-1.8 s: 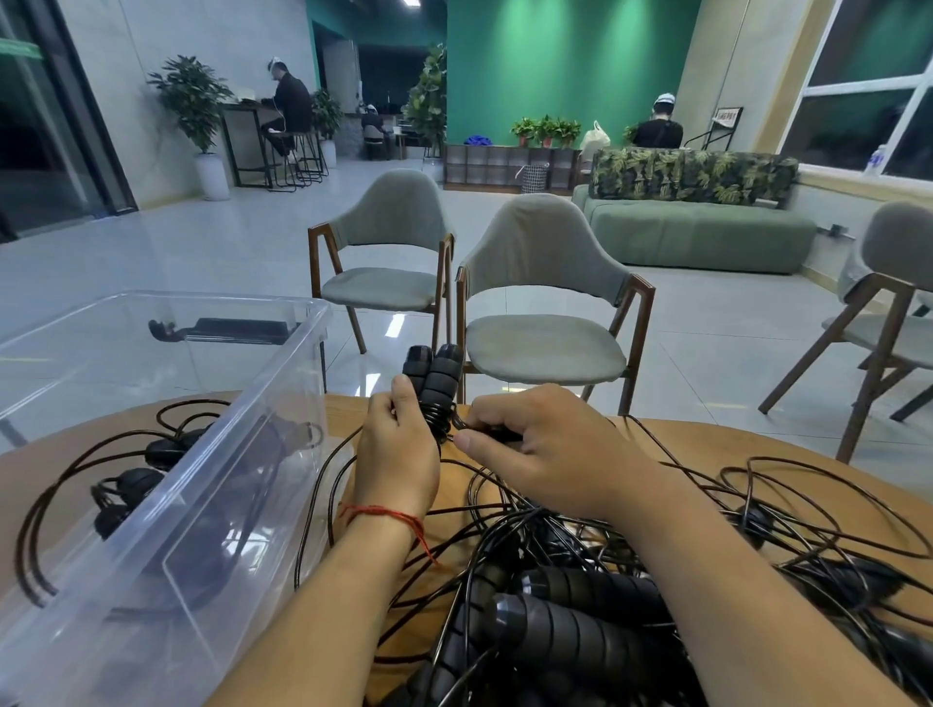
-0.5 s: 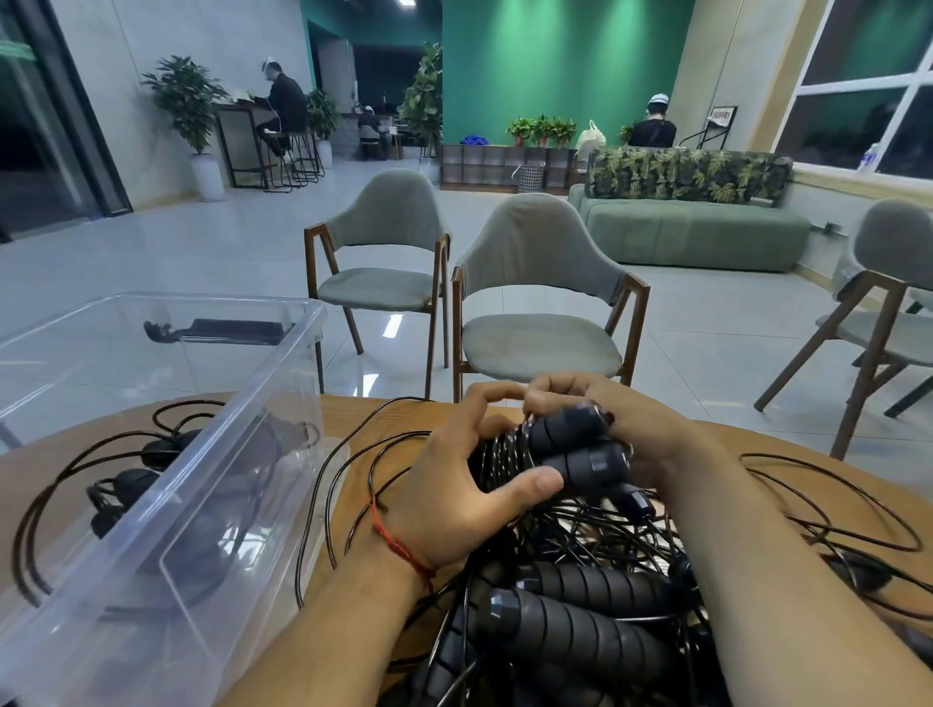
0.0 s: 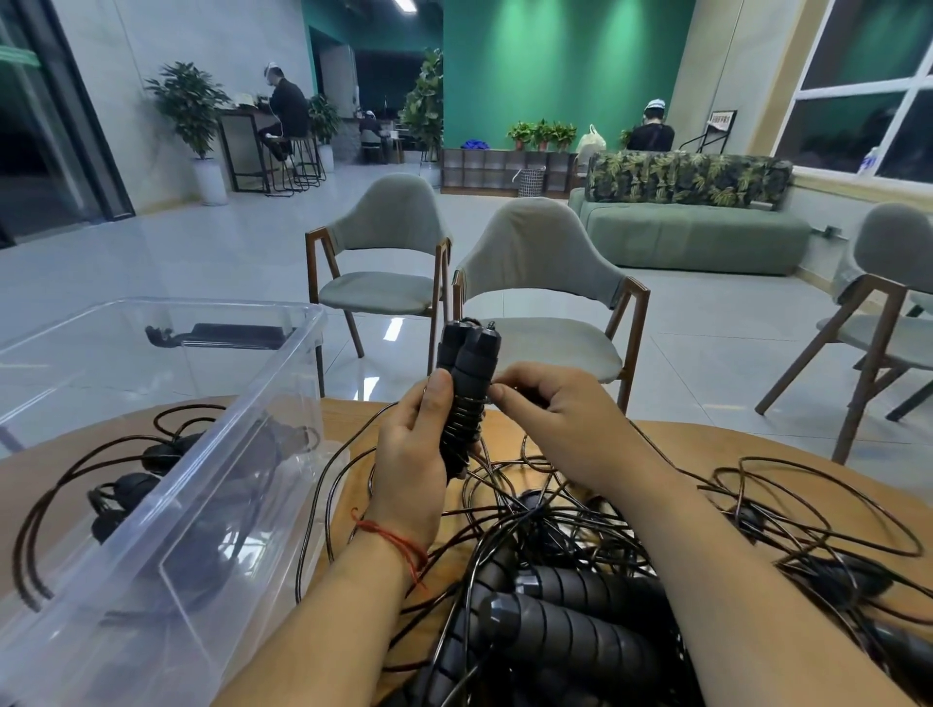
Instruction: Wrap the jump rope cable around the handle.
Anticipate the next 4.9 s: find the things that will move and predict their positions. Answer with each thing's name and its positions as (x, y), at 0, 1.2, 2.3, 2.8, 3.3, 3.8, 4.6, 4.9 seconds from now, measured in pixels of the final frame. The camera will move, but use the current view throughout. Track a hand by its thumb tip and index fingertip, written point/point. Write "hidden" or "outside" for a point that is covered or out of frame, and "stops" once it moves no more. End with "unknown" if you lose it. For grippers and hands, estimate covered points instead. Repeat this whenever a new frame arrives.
black jump rope with foam handles: (464, 396) (479, 418) (526, 454) (481, 412) (413, 404) (427, 392) (456, 365) (458, 334)
left hand: (436, 369)/(475, 379) (493, 437)/(488, 402) (515, 433)/(525, 415) (458, 378)/(483, 350) (390, 376)/(429, 393) (416, 382)/(431, 358) (428, 378)/(434, 382) (443, 351)/(467, 337)
right hand: (496, 389)/(485, 397) (489, 431)/(509, 435) (499, 389)/(545, 427) (505, 424)/(507, 442) (500, 370)/(474, 400) (436, 430)/(460, 424) (464, 404)/(476, 346) (485, 372)/(481, 333)

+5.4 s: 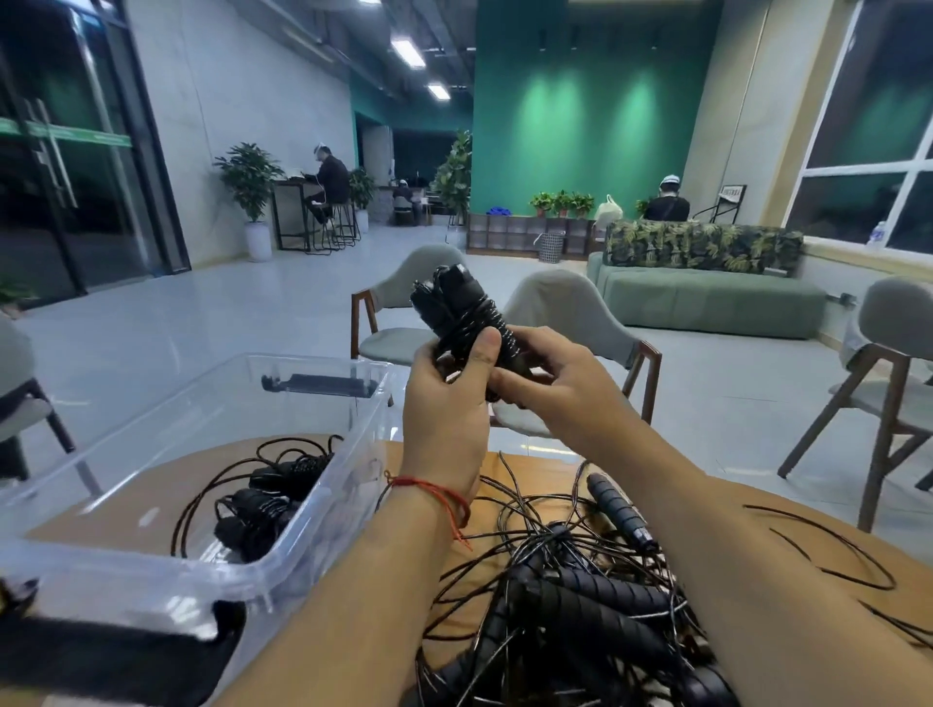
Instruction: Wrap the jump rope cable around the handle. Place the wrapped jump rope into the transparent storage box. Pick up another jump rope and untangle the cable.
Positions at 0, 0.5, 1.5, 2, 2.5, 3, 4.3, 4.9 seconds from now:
black jump rope with foam handles: (469, 324) (263, 304) (236, 501) (226, 510) (238, 496) (249, 486) hidden (257, 492)
left hand: (490, 331)/(475, 329) (281, 288)/(274, 314) (102, 440)/(110, 391) (113, 450)/(111, 395) (135, 453)/(124, 393) (139, 454)/(134, 400) (337, 410)/(343, 374) (550, 595)/(559, 563)
right hand: (486, 372)/(488, 337) (270, 349)/(288, 325) (255, 535)/(282, 509) (242, 537)/(235, 507) (278, 531)/(281, 531) (248, 544)/(274, 523) (390, 411)/(399, 391) (680, 530)/(647, 524)

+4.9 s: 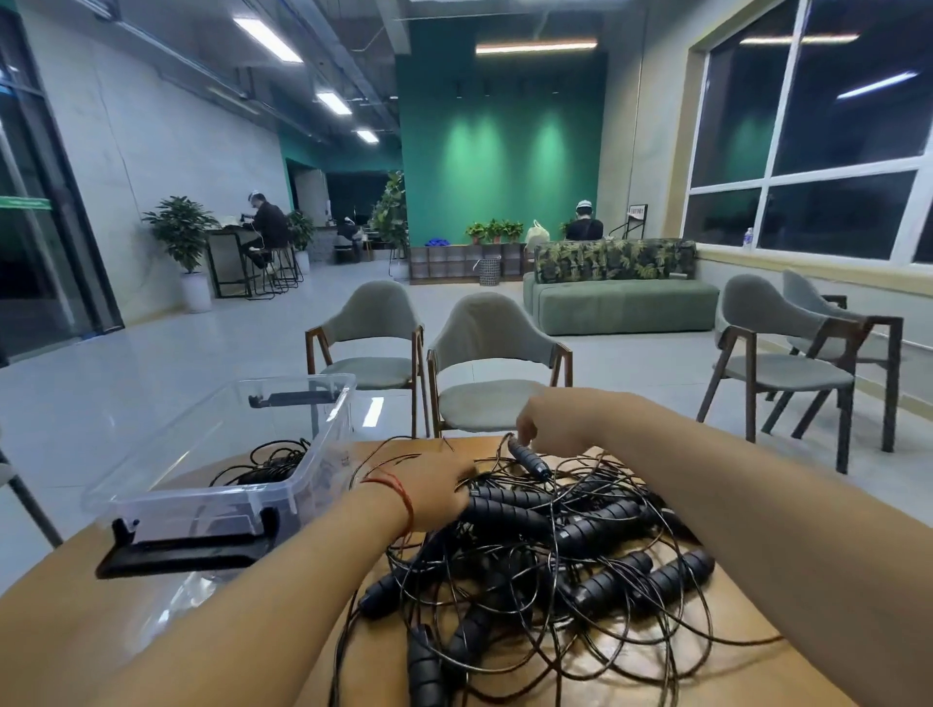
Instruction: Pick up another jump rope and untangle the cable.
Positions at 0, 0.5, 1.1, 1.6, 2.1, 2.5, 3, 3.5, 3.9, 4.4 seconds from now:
black jump rope with foam handles: (510, 494) (510, 494) (525, 496) (521, 419) (501, 326) (476, 331) (439, 328) (477, 331) (472, 351) (463, 345)
left hand: (469, 490)/(477, 477) (520, 518)/(505, 502) (570, 570)/(539, 541) (479, 315)/(491, 327) (501, 283)/(485, 271) (469, 256)/(469, 245) (464, 234)/(428, 196) (490, 327)/(522, 359) (442, 252)/(466, 289) (417, 178)/(437, 217)
right hand: (538, 439)/(524, 444) (579, 500)/(597, 497) (595, 526)/(600, 517) (550, 419)/(556, 418) (506, 191)/(498, 230) (467, 213)/(480, 256) (385, 392)/(376, 394) (471, 227)/(464, 252) (446, 310)/(429, 364) (417, 366)/(421, 411)

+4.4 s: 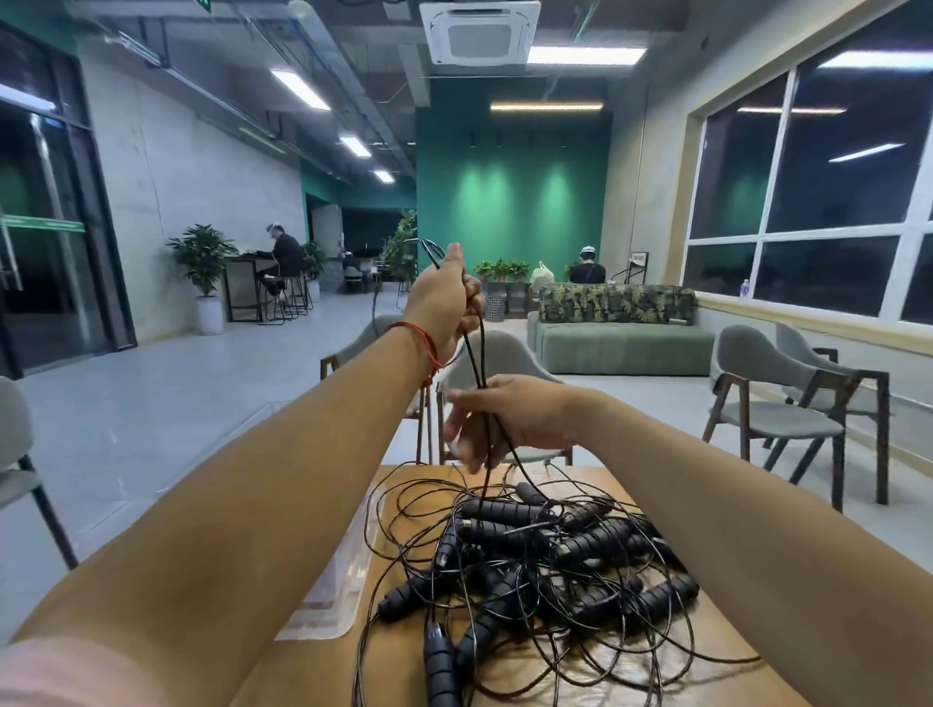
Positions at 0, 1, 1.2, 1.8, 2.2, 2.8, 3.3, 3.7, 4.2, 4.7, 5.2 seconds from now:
black jump rope with foam handles: (478, 379) (465, 438) (452, 449) (515, 424) (509, 382) (515, 390) (460, 413) (456, 439) (430, 423) (430, 430) (428, 408)
left hand: (456, 247)/(470, 277) (489, 284)/(505, 301) (484, 280)/(499, 297) (482, 445)/(486, 468) (441, 455)/(444, 466) (492, 381)/(488, 361) (486, 362)/(482, 367) (494, 393)/(490, 405) (469, 371)/(466, 381) (469, 386)/(471, 397) (456, 354)/(457, 366)
right hand: (449, 395)/(449, 432) (471, 356)/(457, 377) (461, 354)/(449, 364) (518, 283)/(504, 298) (538, 236)/(523, 246) (515, 250)/(500, 261) (491, 314)/(477, 339) (482, 323)/(478, 344) (468, 390)/(462, 407) (484, 386)/(468, 393) (444, 425)/(450, 452)

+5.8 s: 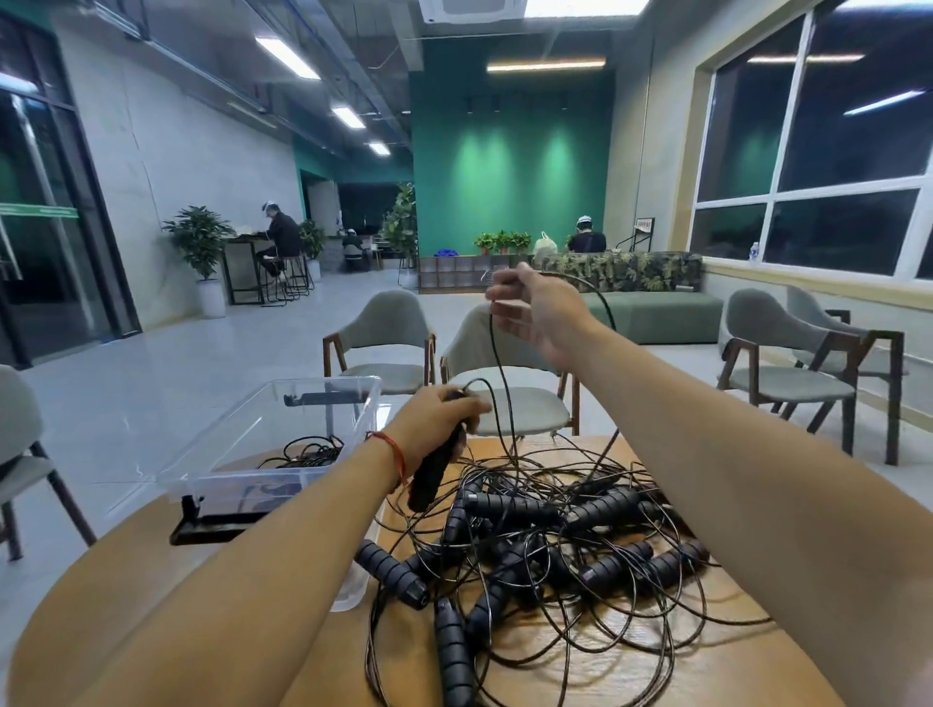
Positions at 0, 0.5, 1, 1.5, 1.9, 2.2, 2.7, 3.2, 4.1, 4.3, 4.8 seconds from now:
black jump rope with foam handles: (440, 452) (455, 446) (434, 423) (445, 468) (458, 470) (468, 450) (504, 445) (531, 460) (523, 460) (515, 429) (500, 410)
left hand: (489, 407)/(484, 414) (493, 390)/(490, 406) (478, 351)/(477, 372) (478, 431)/(474, 430) (473, 404)/(480, 408) (459, 390)/(468, 392) (476, 318)/(487, 326) (481, 314)/(479, 367) (460, 373)/(461, 368) (457, 370)/(464, 367) (488, 430)/(492, 439)
right hand: (525, 266)/(495, 281) (505, 287)/(491, 308) (481, 352)/(479, 371) (545, 281)/(531, 293) (484, 374)/(486, 390) (462, 411)/(468, 438) (481, 439)/(484, 440) (506, 456)/(513, 460) (504, 438)/(506, 436) (498, 408)/(501, 407) (493, 401)/(498, 398)

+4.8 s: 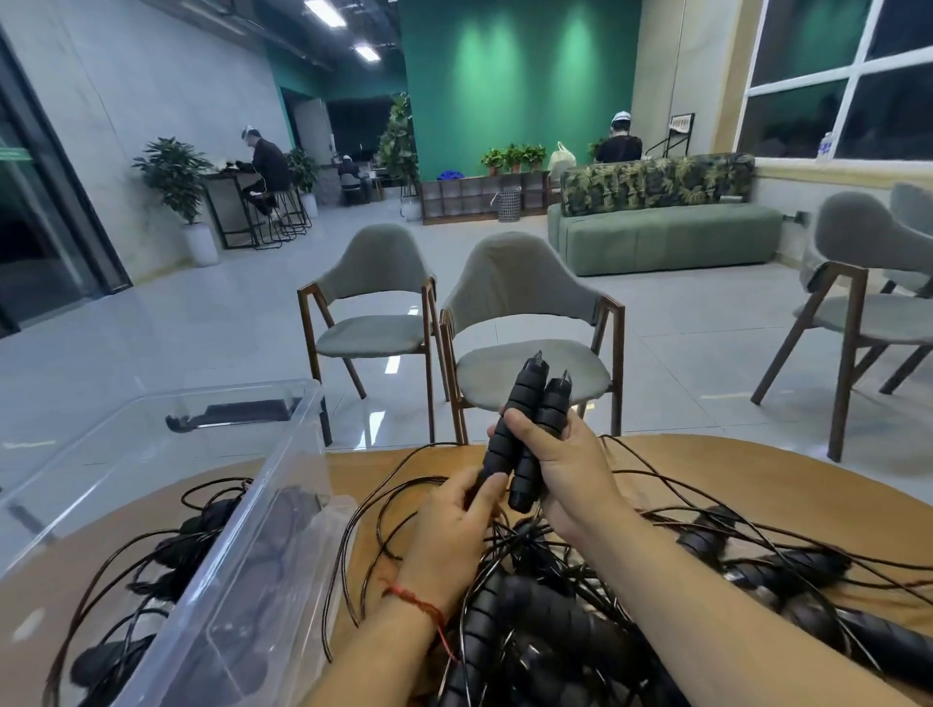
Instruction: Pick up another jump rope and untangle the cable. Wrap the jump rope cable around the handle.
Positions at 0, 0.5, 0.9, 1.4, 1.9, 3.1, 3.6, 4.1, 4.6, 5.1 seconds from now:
black jump rope with foam handles: (525, 433) (526, 430) (529, 441) (522, 446) (524, 445) (511, 417) (455, 416) (481, 431) (414, 402) (419, 410)
left hand: (505, 476)/(513, 489) (526, 491)/(523, 491) (502, 472)/(501, 471) (505, 481)/(494, 452) (505, 499)/(498, 462) (521, 468)/(480, 398) (458, 445)/(457, 410) (468, 461)/(469, 420) (462, 415)/(461, 386) (459, 405)/(460, 387)
right hand: (512, 418)/(519, 406) (507, 418)/(523, 402) (511, 426)/(526, 409) (515, 417)/(520, 408) (555, 400)/(526, 401) (530, 391)/(499, 391) (534, 365)/(535, 379) (538, 377)/(563, 439) (527, 398)/(527, 447) (477, 448)/(506, 491)

